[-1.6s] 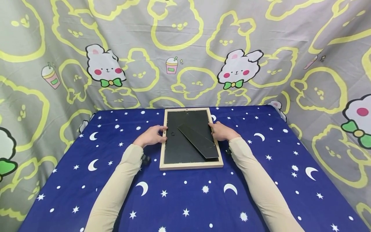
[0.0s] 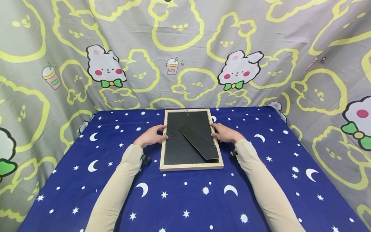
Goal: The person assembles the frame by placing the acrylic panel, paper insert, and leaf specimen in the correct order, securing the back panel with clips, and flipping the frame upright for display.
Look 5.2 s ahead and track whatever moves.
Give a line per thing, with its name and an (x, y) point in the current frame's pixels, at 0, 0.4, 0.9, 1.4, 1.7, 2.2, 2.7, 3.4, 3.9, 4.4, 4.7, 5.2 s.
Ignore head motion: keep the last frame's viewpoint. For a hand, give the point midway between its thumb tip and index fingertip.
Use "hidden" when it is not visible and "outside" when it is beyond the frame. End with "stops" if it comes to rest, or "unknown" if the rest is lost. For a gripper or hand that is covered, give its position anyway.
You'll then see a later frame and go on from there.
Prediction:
left hand: (167, 132) (166, 132) (167, 131) (167, 131) (168, 131) (168, 130) (164, 136) (167, 151) (167, 157) stops
right hand: (211, 129) (211, 130) (211, 130) (211, 129) (211, 129) (211, 129) (214, 135) (217, 148) (216, 155) stops

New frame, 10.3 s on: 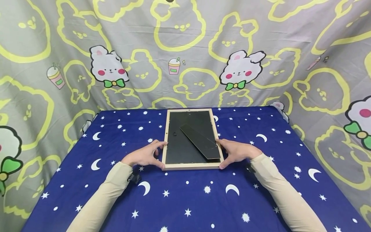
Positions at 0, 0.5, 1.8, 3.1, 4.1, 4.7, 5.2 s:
left hand: (166, 156) (166, 156) (167, 157) (162, 139) (164, 142) (168, 141) (173, 149)

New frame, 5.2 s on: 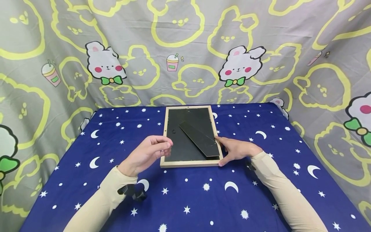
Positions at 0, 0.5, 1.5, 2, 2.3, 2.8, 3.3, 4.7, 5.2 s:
left hand: (171, 147) (171, 145) (164, 137) (163, 140) (165, 142) (171, 151) (172, 159) (169, 161) (169, 139)

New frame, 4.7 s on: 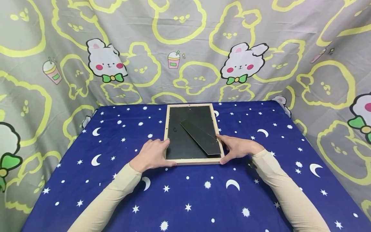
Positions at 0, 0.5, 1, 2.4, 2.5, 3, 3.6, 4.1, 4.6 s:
left hand: (171, 159) (170, 137) (164, 132) (169, 150) (169, 150) unknown
right hand: (219, 148) (219, 148) (211, 148) (195, 169) (195, 169) (195, 168) (195, 167) (195, 167) (204, 159)

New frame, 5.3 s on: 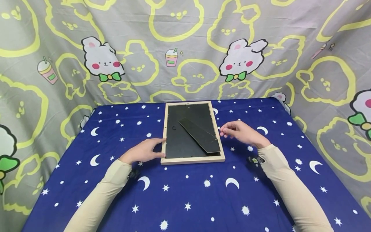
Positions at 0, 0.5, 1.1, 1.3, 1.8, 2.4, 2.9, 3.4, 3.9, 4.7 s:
wooden picture frame with black back panel: (190, 131) (190, 131) (190, 131) (190, 131) (191, 131) (191, 131) (192, 129) (192, 119) (192, 114) (191, 111)
right hand: (223, 132) (224, 133) (222, 139) (220, 139) (219, 139) (219, 139) (220, 136) (221, 129) (221, 125) (222, 122)

